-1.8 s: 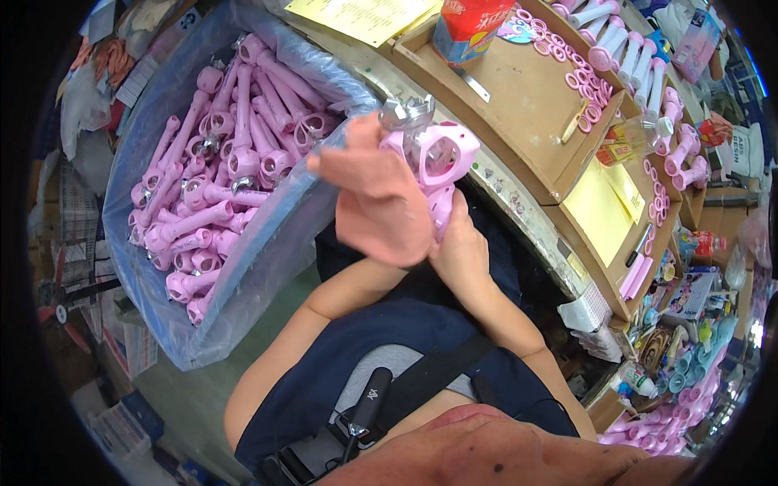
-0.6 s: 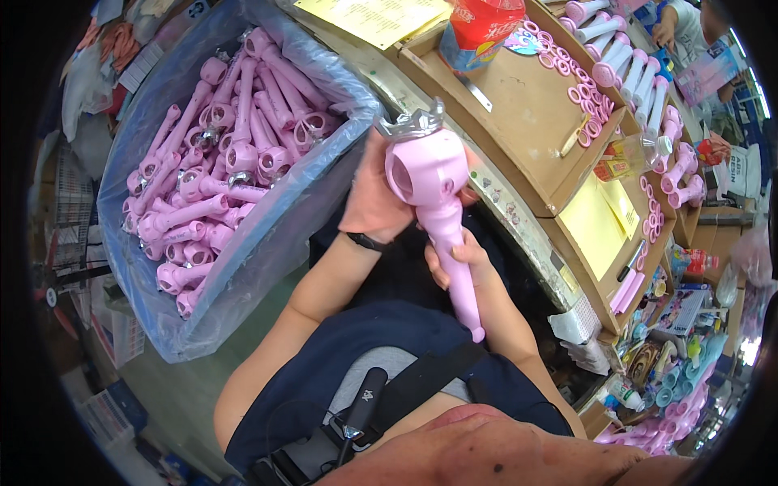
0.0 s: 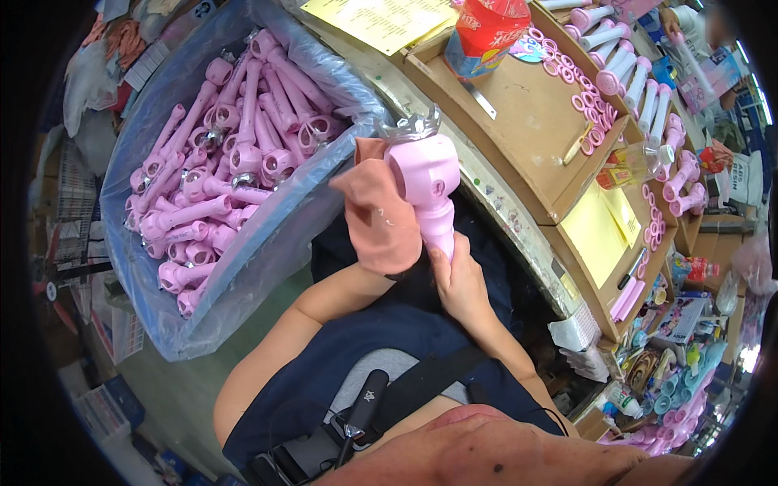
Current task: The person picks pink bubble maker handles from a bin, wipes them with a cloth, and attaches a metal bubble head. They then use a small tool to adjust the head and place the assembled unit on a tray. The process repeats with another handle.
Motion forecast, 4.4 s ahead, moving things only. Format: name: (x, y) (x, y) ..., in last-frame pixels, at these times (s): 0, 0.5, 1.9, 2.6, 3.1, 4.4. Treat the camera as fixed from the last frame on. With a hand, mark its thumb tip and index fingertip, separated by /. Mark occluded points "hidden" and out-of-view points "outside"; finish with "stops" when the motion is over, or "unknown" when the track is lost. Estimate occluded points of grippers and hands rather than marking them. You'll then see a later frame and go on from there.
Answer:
pink bubble wand with silver crown: (428, 188) (428, 199) (425, 216) (433, 155) (479, 203) (465, 208)
salmon-colored cloth: (379, 213) (363, 217) (351, 193) (383, 183) (429, 190) (431, 174)
small metal blade: (564, 288) (564, 288) (564, 288) (564, 288) (556, 299) (564, 198)
left hand: (419, 156)/(407, 137) (427, 186)/(394, 133) (387, 127)/(444, 136) (414, 147)/(412, 131) (477, 172)/(479, 203) (435, 143)/(470, 153)
right hand: (430, 250)/(445, 233) (435, 260)/(442, 243) (449, 264)/(421, 275) (458, 251)/(471, 233) (541, 300)/(547, 294) (539, 216)/(550, 207)

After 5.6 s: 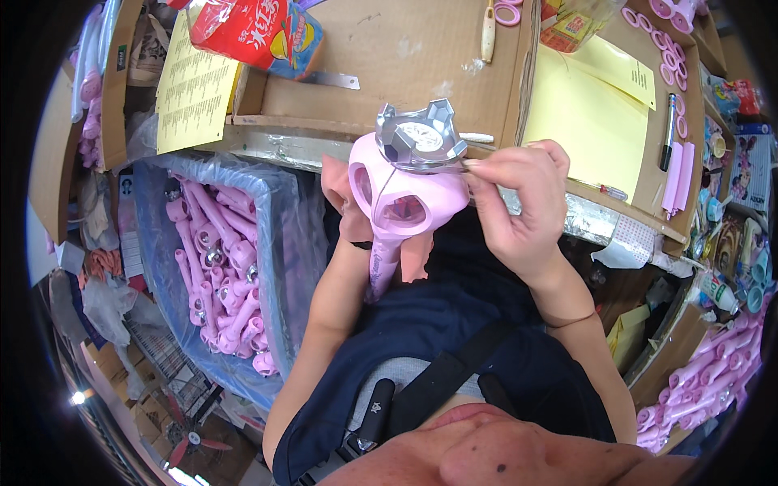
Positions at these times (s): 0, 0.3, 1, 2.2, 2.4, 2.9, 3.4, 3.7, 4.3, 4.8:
pink bubble wand with silver crown: (405, 200) (405, 199) (426, 205) (432, 197) stops
salmon-colored cloth: (344, 199) (344, 198) (362, 238) (374, 244) stops
small metal blade: (463, 169) (485, 174) (521, 183) (479, 187) (482, 195) (485, 202) (475, 202) (488, 196) (481, 189) (479, 203)
left hand: (351, 174)/(360, 137) (344, 165)/(380, 139) (402, 197)/(383, 148) (397, 199)/(377, 153) (396, 197)/(376, 155) (391, 194)/(373, 155) (397, 198)/(375, 156) (393, 196)/(377, 155) (397, 196)/(379, 152) (407, 193)/(377, 151)
right hand: (478, 178)/(483, 171) (488, 193)/(498, 172) (519, 189)/(528, 175) (479, 205)/(496, 197) (479, 210)/(496, 203) (481, 213)/(494, 208) (479, 210)/(493, 206) (481, 206)/(496, 203) stops

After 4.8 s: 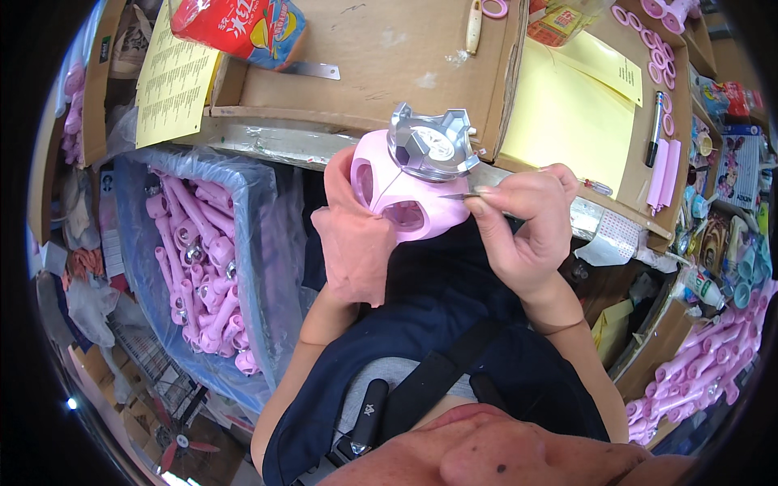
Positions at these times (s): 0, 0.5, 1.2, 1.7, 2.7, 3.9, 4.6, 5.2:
left hand: (387, 186)/(357, 143) (375, 198)/(359, 148) (385, 192)/(359, 146) (389, 188)/(359, 145) (397, 187)/(358, 146) (386, 193)/(359, 146) (396, 187)/(362, 143) (386, 189)/(360, 144)

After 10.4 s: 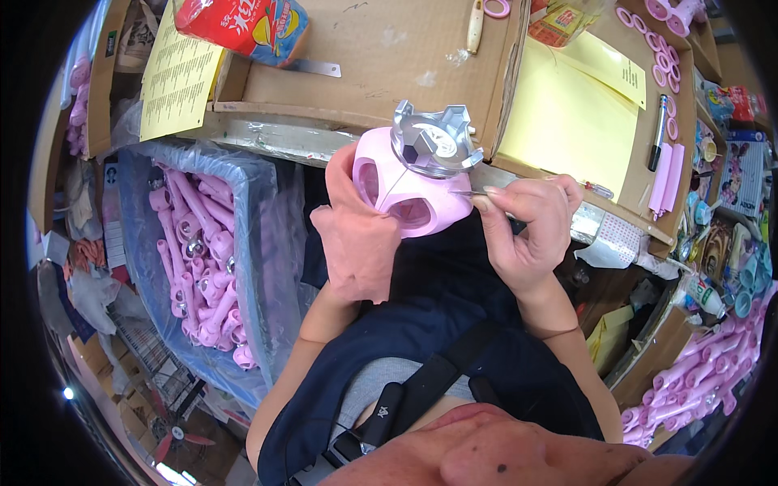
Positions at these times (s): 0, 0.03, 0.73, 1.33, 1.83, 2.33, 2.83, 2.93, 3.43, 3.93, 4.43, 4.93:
small metal blade: (472, 193) (471, 193) (471, 188) (471, 196) (472, 194) (472, 187) (466, 179) (461, 197) (477, 191) (462, 196) stops

